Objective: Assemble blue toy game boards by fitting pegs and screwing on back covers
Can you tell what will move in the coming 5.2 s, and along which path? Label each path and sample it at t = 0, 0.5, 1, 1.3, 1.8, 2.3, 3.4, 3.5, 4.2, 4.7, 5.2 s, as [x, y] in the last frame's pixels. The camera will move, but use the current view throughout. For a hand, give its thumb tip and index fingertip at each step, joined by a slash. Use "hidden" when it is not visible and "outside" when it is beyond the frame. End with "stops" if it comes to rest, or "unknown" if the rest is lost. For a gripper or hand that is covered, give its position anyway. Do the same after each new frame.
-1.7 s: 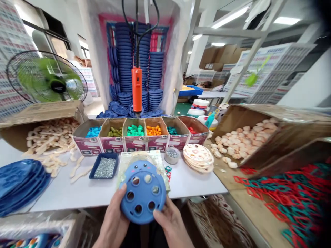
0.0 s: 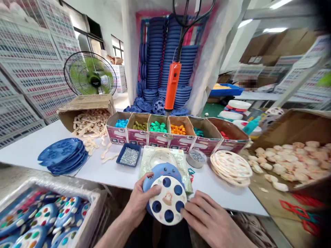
blue toy game board shell: [163, 187] [165, 195] [163, 194] [162, 191] [159, 185] [160, 189] [168, 213] [168, 214] [163, 205] [162, 182] [161, 165]
cream six-hole faceplate: [168, 200] [170, 211] [169, 206] [167, 198] [164, 188] [162, 191] [173, 220] [173, 220] [164, 209] hidden hidden
left hand: [162, 186]/[155, 175] [164, 194]/[157, 182] [159, 187]/[152, 183] [156, 181]/[149, 179] [152, 176]/[147, 171] [148, 179]/[149, 173] [166, 206]/[163, 199] [166, 206]/[163, 199] [154, 190]/[146, 185] [143, 182]/[141, 170] [139, 184]/[142, 182]
right hand: [190, 218]/[180, 214] [200, 225]/[185, 217] [193, 213]/[184, 208] [181, 213]/[178, 206] [177, 201]/[176, 195] [177, 199]/[172, 190] [173, 200]/[176, 189] [173, 200]/[176, 189] [179, 205]/[176, 187] unknown

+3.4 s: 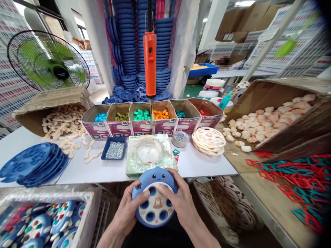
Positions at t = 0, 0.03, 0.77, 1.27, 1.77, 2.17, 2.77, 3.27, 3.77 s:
blue toy game board shell: [155, 197] [155, 198] [150, 191] [148, 170] [146, 154] [145, 151] stops
cream six-hole faceplate: [157, 204] [157, 204] [151, 195] hidden hidden hidden hidden hidden hidden
cream curved handle piece: hidden hidden hidden hidden [83, 159] [83, 159] [83, 159] [91, 154] [144, 129]
left hand: [151, 192]/[150, 185] [151, 192]/[150, 185] [139, 179]/[134, 176] [126, 176]/[125, 163] [124, 178]/[128, 175] [122, 179]/[128, 177] [88, 169]/[91, 163] [88, 160]/[92, 159] [139, 131]/[142, 132]

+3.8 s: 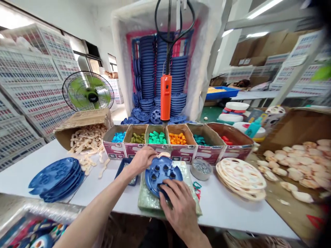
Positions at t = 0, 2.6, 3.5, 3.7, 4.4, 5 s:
small cream shell-shaped knob: hidden hidden hidden hidden [177, 208] [173, 217]
small cream shell-shaped knob: hidden hidden hidden hidden [198, 208] [185, 213]
right hand: [164, 193]/[161, 187] [260, 168]/[265, 163] [271, 169]/[273, 165] [252, 175]/[245, 165] [200, 213]/[190, 192] [192, 223]/[184, 194]

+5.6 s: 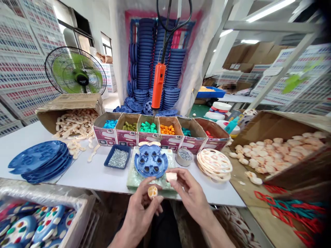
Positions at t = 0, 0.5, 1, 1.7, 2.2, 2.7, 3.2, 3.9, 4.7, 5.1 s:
small cream shell-shaped knob: [153, 192] [138, 172] [141, 175] [135, 167] [139, 149] hidden hidden hidden [137, 151] [137, 151]
small cream shell-shaped knob: [171, 177] [164, 149] [161, 151] stops
left hand: [161, 196]/[157, 183] [140, 176]/[142, 166] [141, 177]/[145, 168] [136, 170]/[138, 160] [139, 150]/[145, 145] [140, 153]/[146, 148] [140, 153]/[144, 150] [150, 162]/[159, 156] [194, 135]/[192, 132] [198, 138]/[195, 136]
right hand: [172, 180]/[169, 173] [166, 151]/[162, 145] [163, 153]/[157, 151] [161, 160]/[158, 149] [151, 181]/[147, 167] [151, 180]/[146, 167] [151, 178]/[146, 167] [164, 174]/[162, 163] [207, 132]/[208, 131] [207, 135]/[201, 133]

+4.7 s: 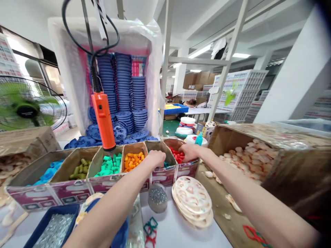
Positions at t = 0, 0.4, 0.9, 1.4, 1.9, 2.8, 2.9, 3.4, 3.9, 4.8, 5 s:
red peg: hidden hidden hidden [182, 154] [165, 203] outside outside [114, 212] [111, 217] stops
dark teal peg: hidden hidden hidden [168, 162] [156, 225] outside outside outside outside [112, 236] [115, 229]
left hand: [165, 165]/[163, 161] [169, 168]/[167, 165] [168, 170]/[166, 168] [171, 157]/[171, 160] [160, 225]/[169, 209] outside outside outside outside outside outside
right hand: [178, 158]/[179, 156] [179, 160]/[173, 159] [176, 153]/[176, 151] [178, 152]/[175, 152] [159, 218]/[151, 179] outside outside [112, 222]/[106, 205] [110, 219]/[103, 206] outside/[99, 245] [110, 239]/[105, 228]

